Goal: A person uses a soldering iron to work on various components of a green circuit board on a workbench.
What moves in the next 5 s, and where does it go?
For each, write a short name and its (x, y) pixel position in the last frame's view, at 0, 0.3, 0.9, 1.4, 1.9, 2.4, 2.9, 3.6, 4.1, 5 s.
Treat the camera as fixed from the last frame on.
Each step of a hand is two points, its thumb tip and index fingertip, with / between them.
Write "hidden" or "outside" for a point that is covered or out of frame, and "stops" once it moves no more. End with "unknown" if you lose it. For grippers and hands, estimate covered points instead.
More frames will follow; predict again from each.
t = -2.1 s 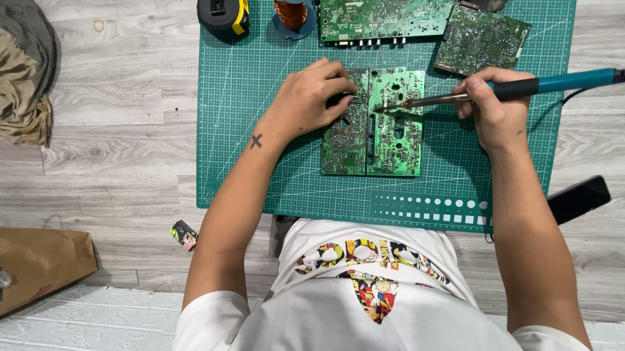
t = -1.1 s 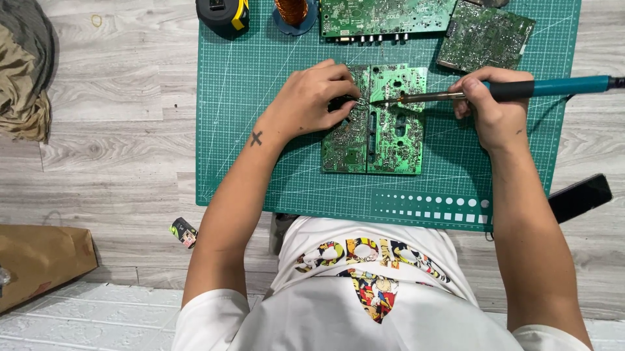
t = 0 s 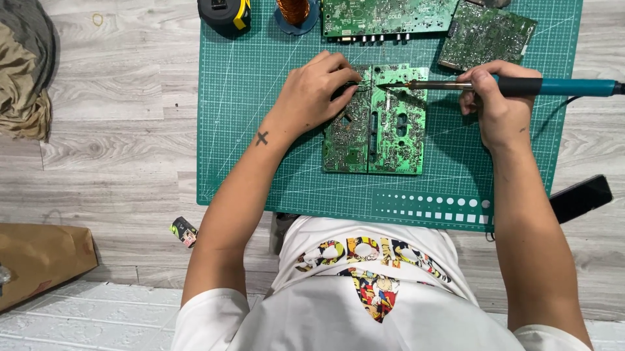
black tweezers: (344, 88) (344, 87) (343, 88) (344, 88) (344, 87) (346, 87) (346, 88) (340, 83) (337, 76) (336, 86)
left hand: (356, 85)/(354, 79) (356, 85)/(354, 80) (357, 88)/(355, 80) (357, 87)/(356, 79) (356, 85)/(356, 78) (359, 86)/(357, 80) (358, 86)/(356, 80) (351, 80)/(349, 74) (347, 71)/(343, 65) (350, 82)/(350, 75)

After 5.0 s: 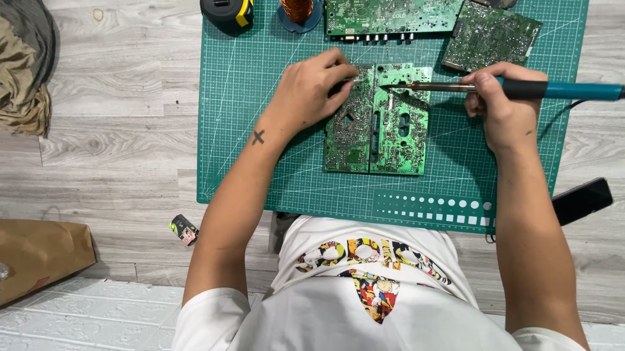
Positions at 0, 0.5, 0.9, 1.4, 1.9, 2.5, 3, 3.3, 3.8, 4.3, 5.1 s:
teal and black soldering iron: (502, 89) (500, 94) (501, 98) (501, 97) (501, 95) (504, 97) (499, 99) (500, 97) (493, 101) (492, 102) (501, 93)
black tweezers: (339, 86) (341, 104) (347, 113) (353, 120) (357, 122) (355, 114) (355, 110) (355, 110) (349, 100) stops
left hand: (354, 82)/(353, 74) (351, 102)/(351, 101) (358, 112)/(359, 111) (361, 121)/(362, 120) (366, 123)/(361, 125) (367, 114)/(363, 111) (369, 110)/(364, 106) (371, 110)/(365, 106) (366, 102)/(363, 97) stops
right hand: (476, 70)/(465, 80) (474, 79)/(463, 91) (473, 86)/(463, 100) (476, 83)/(466, 98) (477, 82)/(468, 97) (479, 85)/(470, 98) (474, 85)/(464, 99) (472, 85)/(464, 97) (461, 92)/(453, 103) (462, 99)/(448, 104) (469, 82)/(459, 92)

